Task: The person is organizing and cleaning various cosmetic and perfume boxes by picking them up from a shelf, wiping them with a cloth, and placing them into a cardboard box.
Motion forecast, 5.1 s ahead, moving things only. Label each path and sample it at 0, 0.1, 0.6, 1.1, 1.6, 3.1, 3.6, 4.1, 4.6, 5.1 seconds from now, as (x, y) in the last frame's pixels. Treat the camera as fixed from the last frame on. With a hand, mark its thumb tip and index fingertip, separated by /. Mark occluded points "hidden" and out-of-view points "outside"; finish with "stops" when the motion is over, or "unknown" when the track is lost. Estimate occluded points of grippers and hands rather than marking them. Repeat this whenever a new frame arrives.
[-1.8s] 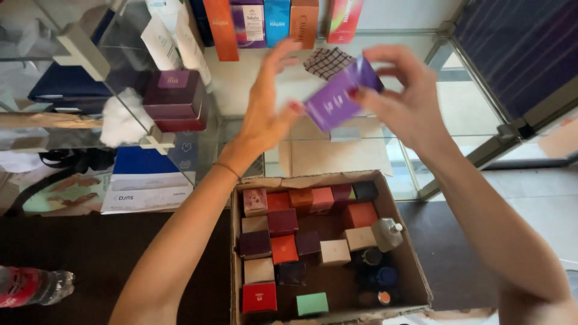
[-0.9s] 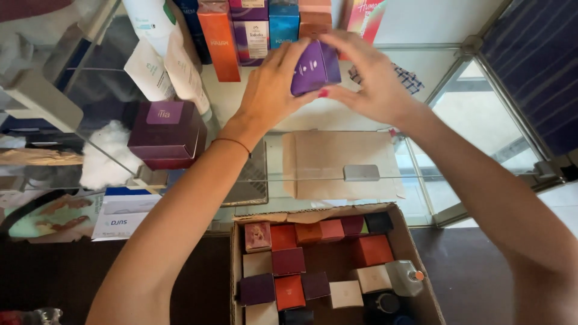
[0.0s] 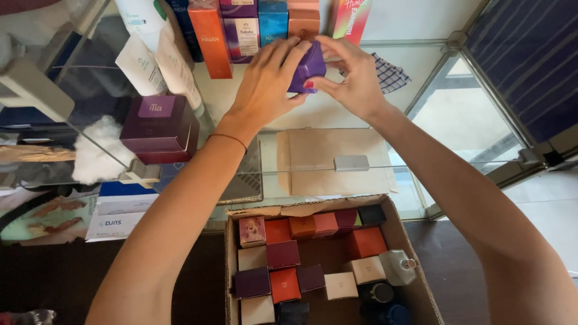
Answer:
purple cosmetic box: (306, 68) (308, 67) (308, 66) (306, 66) (310, 74) (304, 70) (310, 81) (289, 46) (272, 44) (261, 49)
white bottle with purple label: hidden hidden hidden hidden hidden (325, 58) (330, 69) (359, 39) (317, 85) (315, 82)
checkered cloth: (387, 75) (387, 75) (387, 75) (387, 75) (387, 75) (387, 75) (387, 75) (387, 75) (387, 75) (356, 65)
left hand: (309, 92)/(307, 43) (308, 93)/(306, 39) (309, 92)/(308, 40) (305, 85)/(305, 35) (312, 91)/(314, 46) (310, 79)/(313, 33) (296, 77)/(324, 49) (293, 60)/(276, 18) (314, 70)/(306, 38) (330, 92)/(297, 52)
right hand: (306, 84)/(317, 37) (310, 75)/(316, 35) (312, 74)/(318, 33) (314, 70)/(317, 30) (343, 47)/(334, 19) (319, 60)/(315, 45) (316, 80)/(317, 62) (375, 34)/(376, 20) (328, 67)/(322, 60) (360, 72)/(373, 81)

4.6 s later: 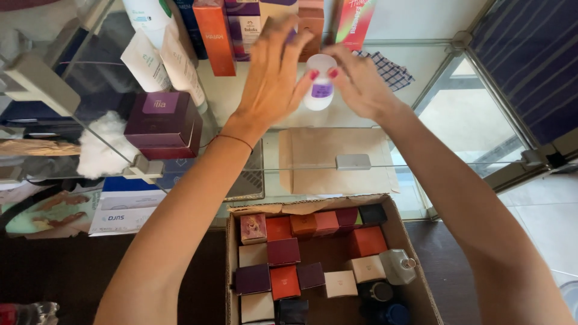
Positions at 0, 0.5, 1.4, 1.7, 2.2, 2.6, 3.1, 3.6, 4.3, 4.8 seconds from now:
purple cosmetic box: (275, 41) (263, 45) stops
white bottle with purple label: (320, 83) (317, 80) (320, 87) (313, 67) (316, 65) (319, 64) hidden hidden (331, 68) (347, 65)
checkered cloth: (387, 70) (359, 64) (317, 59) (322, 50) (305, 49) (325, 21) (313, 38) (301, 46) (336, 23) (326, 54)
left hand: (316, 68)/(309, 36) (333, 91)/(300, 50) (327, 88)/(323, 78) (312, 56)/(306, 40) (310, 29)/(332, 43) (308, 34)/(329, 35) (316, 39)/(330, 37) (313, 42)/(328, 44) (339, 57)/(344, 42) (353, 86)/(353, 42)
right hand: (331, 66)/(325, 58) (363, 71)/(375, 80) (330, 66)/(319, 54) (346, 73)/(327, 50) (318, 82)/(303, 58) (333, 66)/(325, 24) (317, 88)/(316, 37) (311, 85)/(307, 48) (348, 53)/(336, 21) (353, 58)/(344, 62)

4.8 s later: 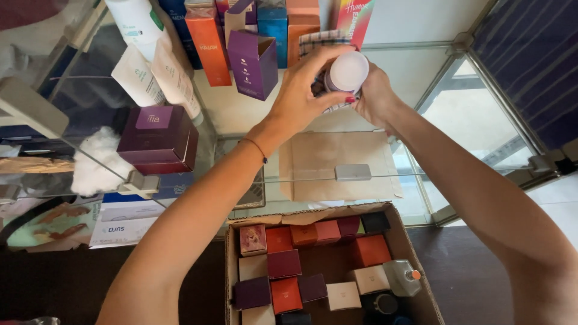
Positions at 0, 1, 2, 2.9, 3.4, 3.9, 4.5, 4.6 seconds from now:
purple cosmetic box: (253, 63) (253, 63) (275, 55) (315, 83) (317, 82) (313, 80) (316, 73) (318, 71)
white bottle with purple label: (345, 74) (315, 58) (363, 37) (351, 55) (352, 48) (348, 50) (362, 38) (366, 35)
checkered cloth: (323, 63) (339, 114) stops
left hand: (352, 95)/(351, 51) (336, 69)/(313, 38) (291, 61)/(266, 27) (328, 86)/(317, 33) (332, 92)/(320, 37) (328, 85)/(316, 27) (330, 86)/(317, 27) (329, 83)/(319, 30)
right hand: (352, 65)/(343, 69) (337, 74)/(333, 30) (359, 40)/(379, 25) (340, 82)/(374, 33) (347, 70)/(376, 26) (342, 70)/(373, 28) (361, 46)/(390, 12) (364, 45)/(394, 11)

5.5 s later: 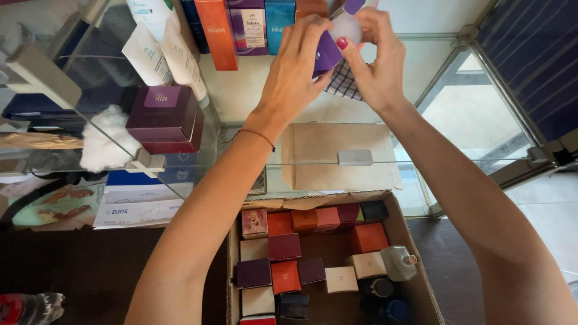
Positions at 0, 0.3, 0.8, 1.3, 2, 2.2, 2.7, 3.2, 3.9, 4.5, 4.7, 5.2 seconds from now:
purple cosmetic box: (326, 51) (326, 43) (325, 51) (324, 58) (325, 53) (315, 48) (334, 56) (315, 53) (300, 41) (282, 29) (293, 20) (323, 43)
checkered cloth: (346, 81) (346, 81) (346, 81) (346, 81) (346, 81) (350, 86) (382, 50) (327, 36) (312, 46) (324, 49) (306, 52) (357, 18)
left hand: (331, 65)/(331, 26) (333, 62)/(326, 10) (333, 63)/(333, 28) (337, 56)/(317, 48) (338, 70)/(318, 19) (328, 76)/(295, 27) (344, 84)/(329, 35) (334, 71)/(312, 30) (283, 21)/(312, 18) (267, 9)/(302, 17) (276, 13)/(316, 17) (329, 44)/(330, 26)
right hand: (343, 37)/(354, 17) (358, 26)/(354, 20) (347, 41)/(338, 35) (345, 37)/(337, 29) (359, 45)/(362, 52) (335, 77)/(359, 77) (388, 17)/(395, 32) (323, 69)/(329, 26) (328, 73)/(305, 44) (336, 83)/(323, 48) (328, 76)/(307, 44) (354, 41)/(362, 25)

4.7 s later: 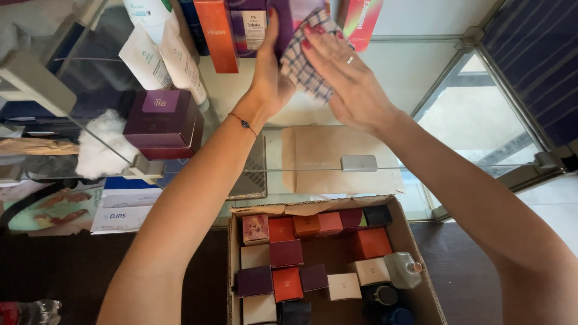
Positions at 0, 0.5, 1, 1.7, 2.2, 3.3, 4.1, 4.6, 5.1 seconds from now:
purple cosmetic box: (294, 23) (324, 46) (307, 34) (329, 50) (341, 43) (327, 52) (329, 63) (319, 60) (319, 57)
checkered cloth: (309, 58) (362, 23) (338, 60) (379, 32) (351, 83) (387, 71) stops
left hand: (277, 16)/(318, 20) (331, 47)/(331, 29) (291, 28)/(304, 22) (325, 47)/(323, 30) (346, 70)/(325, 19) (302, 34)/(320, 38) (330, 56)/(325, 25) (310, 49)/(314, 22) (332, 63)/(320, 29)
right hand: (330, 79)/(308, 48) (357, 45)/(365, 28) (338, 53)/(326, 58) (386, 30)/(366, 26) (347, 61)/(332, 58) (331, 75)/(329, 44) (326, 78)/(332, 39) (324, 91)/(326, 45) (323, 92)/(327, 45)

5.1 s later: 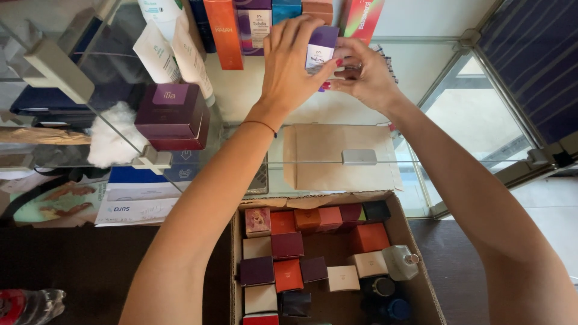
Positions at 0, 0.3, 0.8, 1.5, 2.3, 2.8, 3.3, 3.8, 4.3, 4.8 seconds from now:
purple cosmetic box: (322, 54) (315, 35) (268, 30) (257, 34) (255, 43) stops
tall maroon box: (287, 245) (287, 245) (287, 245) (287, 245) (287, 245) (288, 247) (356, 125) (317, 62) (297, 69) (298, 75)
left hand: (334, 61)/(323, 28) (344, 63)/(353, 46) (288, 67)/(290, 21) (294, 39)/(278, 1) (313, 102)/(306, 108) (317, 110)/(304, 119) (269, 88)/(278, 58) (344, 81)/(329, 38) (340, 83)/(328, 46) (338, 81)/(332, 46)
right hand: (325, 88)/(329, 44) (341, 78)/(337, 46) (340, 76)/(338, 48) (347, 68)/(338, 54) (331, 230)/(319, 229) (300, 255)/(279, 228) (395, 131)/(401, 79) (341, 59)/(336, 50) (335, 65)/(331, 55) (336, 67)/(327, 56)

